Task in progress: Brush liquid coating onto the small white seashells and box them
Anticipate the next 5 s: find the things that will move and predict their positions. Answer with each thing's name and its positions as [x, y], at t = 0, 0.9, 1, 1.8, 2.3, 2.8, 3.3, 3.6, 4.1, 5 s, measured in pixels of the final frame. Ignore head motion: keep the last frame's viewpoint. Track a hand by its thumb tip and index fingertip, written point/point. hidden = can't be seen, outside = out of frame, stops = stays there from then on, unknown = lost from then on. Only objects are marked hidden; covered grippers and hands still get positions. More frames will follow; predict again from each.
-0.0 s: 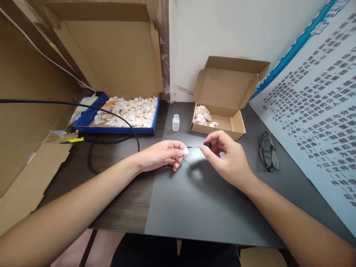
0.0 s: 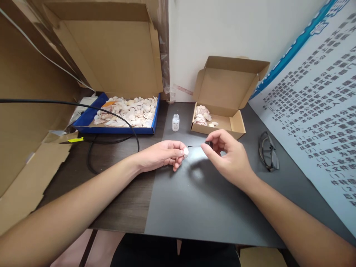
right hand: [203, 147]/[208, 145] [202, 151]/[207, 149] [202, 151]/[207, 150] [201, 152]/[206, 149] [204, 149]/[209, 146] [206, 146]/[209, 145] [206, 144]/[210, 142] [205, 145]/[209, 144] [207, 142]/[209, 142] [207, 141]/[210, 141]

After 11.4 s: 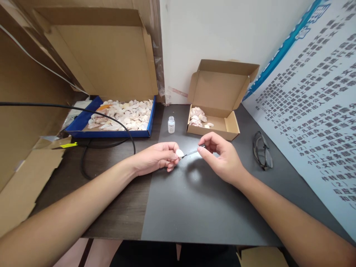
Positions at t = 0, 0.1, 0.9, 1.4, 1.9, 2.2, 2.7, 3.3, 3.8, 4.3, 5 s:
right hand: [199, 148]/[201, 148] [199, 148]/[201, 147] [201, 142]/[203, 144] stops

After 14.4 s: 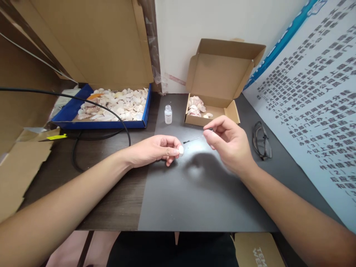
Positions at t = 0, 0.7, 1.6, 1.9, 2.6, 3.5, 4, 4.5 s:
small white seashell: [180, 150] [180, 149] [179, 144] [179, 145] [179, 146] [179, 145] [177, 144] [177, 143]
left hand: [184, 153]/[180, 154] [182, 153]/[181, 154] [180, 149]/[179, 148] [180, 150]/[177, 149] [182, 150]/[176, 150] [182, 149]/[178, 149] [180, 149]/[174, 148] [179, 148]/[173, 148]

